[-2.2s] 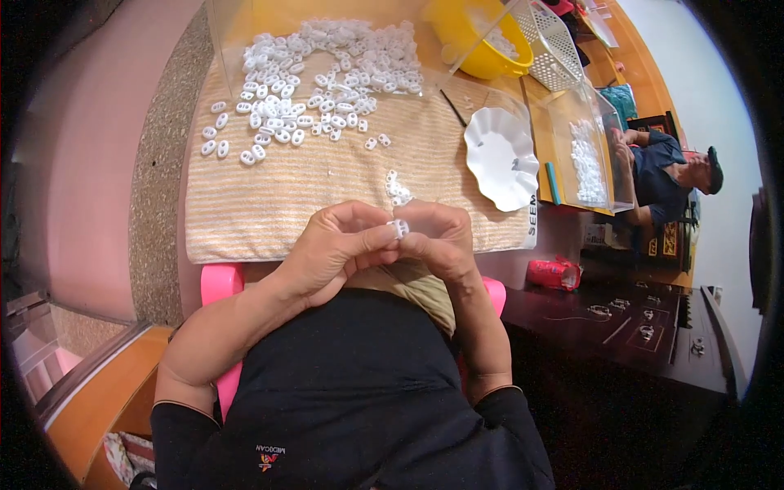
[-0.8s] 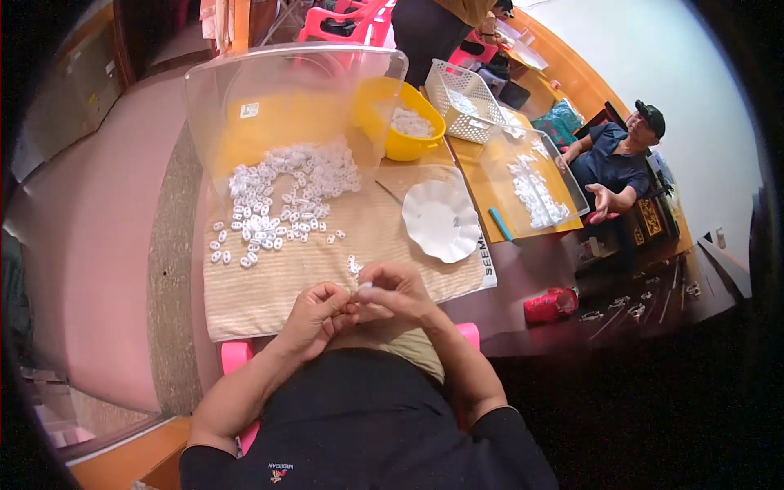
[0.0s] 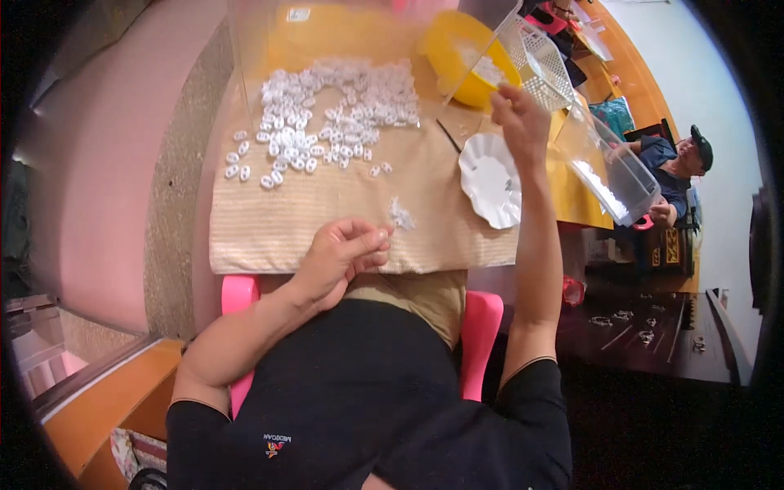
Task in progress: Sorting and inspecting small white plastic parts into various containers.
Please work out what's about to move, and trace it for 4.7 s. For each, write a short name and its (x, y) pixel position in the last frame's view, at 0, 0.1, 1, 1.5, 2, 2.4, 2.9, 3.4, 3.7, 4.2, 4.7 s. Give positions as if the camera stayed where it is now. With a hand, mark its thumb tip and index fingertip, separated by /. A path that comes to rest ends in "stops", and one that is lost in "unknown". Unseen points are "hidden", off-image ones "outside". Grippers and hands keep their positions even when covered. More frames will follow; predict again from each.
handful of small white plastic parts: (401, 214) (401, 214) hidden hidden (360, 245) (359, 239) (356, 236) (354, 238) (354, 236) stops
left hand: (379, 235)/(379, 236) (379, 236)/(380, 236) (380, 240)/(385, 242) (377, 232)/(389, 240) (354, 218)/(375, 224) (353, 214)/(373, 220) (349, 211)/(368, 214) (350, 211)/(369, 216) (350, 209)/(368, 214) stops
right hand: (494, 100)/(496, 91) (455, 160)/(453, 146) (399, 218)/(413, 217) (420, 205)/(424, 201) (387, 196)/(385, 178) (388, 178)/(391, 177) (378, 169)/(383, 156) (374, 161)/(376, 151) (390, 161)/(387, 148) (356, 172)/(351, 149) (342, 168)/(351, 159)

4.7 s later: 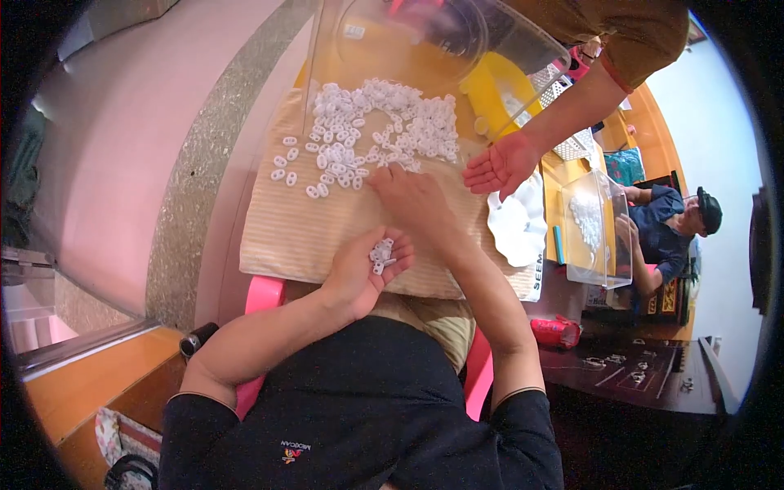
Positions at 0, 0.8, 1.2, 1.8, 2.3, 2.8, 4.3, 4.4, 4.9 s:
handful of small white plastic parts: (382, 255) (374, 251) (401, 215) (498, 156) (524, 179) (524, 190) hidden hidden hidden
left hand: (379, 228)/(396, 235) (363, 212)/(381, 215) (390, 182)/(402, 192) (459, 113)/(475, 130) (486, 117)/(496, 138) (480, 120)/(488, 134) (393, 152)/(392, 147) (397, 159)/(397, 154) (401, 171)/(402, 166)
right hand: (378, 190)/(386, 182) (381, 243)/(375, 230) (432, 230)/(436, 218) (543, 222)/(539, 220) (559, 231)/(551, 230) (550, 223)/(545, 223) (458, 170)/(459, 157) (457, 171)/(456, 159) (429, 164)/(427, 156)

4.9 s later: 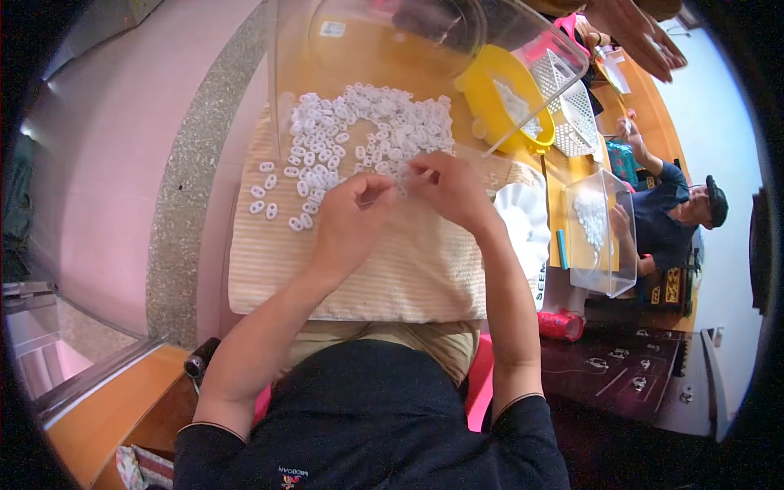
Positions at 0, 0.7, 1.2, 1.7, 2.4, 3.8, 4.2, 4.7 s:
right hand: (425, 178)/(422, 169) (399, 153)/(409, 137) (401, 144)/(412, 145) (405, 151)/(416, 154) (404, 146)/(411, 144) (487, 172)/(490, 166) (450, 176)/(449, 167) (453, 176)/(452, 171)

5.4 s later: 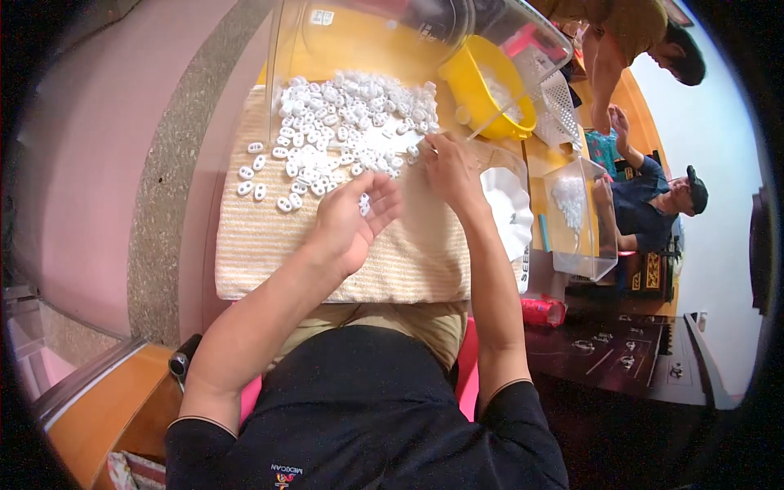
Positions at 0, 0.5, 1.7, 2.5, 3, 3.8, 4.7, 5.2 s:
left hand: (369, 176)/(384, 181) (371, 176)/(383, 180) (372, 174)/(384, 178) (371, 172)/(383, 174) (369, 170)/(382, 173) (364, 170)/(378, 174) (257, 38)/(233, 80) unknown
right hand: (433, 151)/(430, 143) (410, 159)/(419, 151) (398, 134)/(400, 133) (397, 126)/(401, 125) (410, 147)/(410, 153) (401, 149)/(401, 148) (402, 251)/(404, 244) (394, 293)/(391, 287)

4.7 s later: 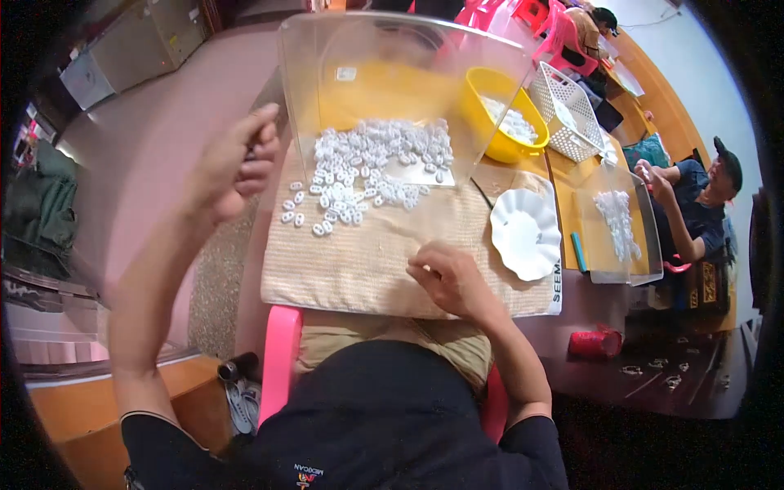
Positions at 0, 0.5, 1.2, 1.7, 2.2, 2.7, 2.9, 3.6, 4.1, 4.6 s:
left hand: (271, 107)/(258, 137) outside outside outside outside outside outside outside outside outside
right hand: (416, 270)/(418, 263) (408, 307)/(406, 301) (397, 323)/(395, 315) (403, 315)/(402, 306) stops

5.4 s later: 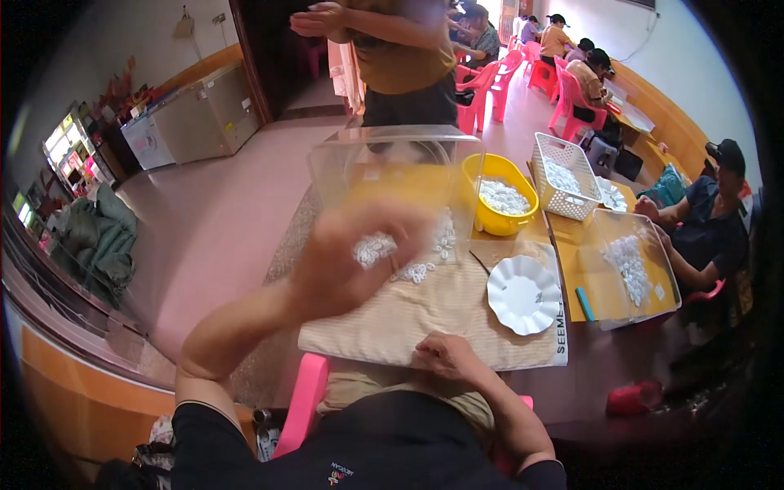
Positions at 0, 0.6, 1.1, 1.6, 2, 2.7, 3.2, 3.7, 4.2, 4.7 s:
bunch of white oval plastic parts: (328, 281) (328, 281) (328, 281) (328, 281) (328, 281) (343, 295) (387, 300) stops
white oval plastic part: hidden hidden hidden hidden hidden hidden hidden hidden (394, 271) (400, 290)
left hand: (416, 241)/(424, 225) outside (456, 421)/(484, 403) (441, 332)/(441, 323) (437, 355)/(433, 350) (429, 348)/(425, 343) (428, 348)/(428, 341) (428, 349)/(430, 340) (422, 337)/(423, 330) (397, 301)/(394, 295)
right hand: (420, 359)/(421, 350) (420, 355)/(421, 348) (441, 337)/(442, 333) (412, 297)/(409, 289) (335, 304)/(330, 294) (356, 310)/(344, 298) (400, 303)/(386, 293) (399, 267)/(393, 262) (400, 269)/(399, 265) (404, 290)/(403, 287)

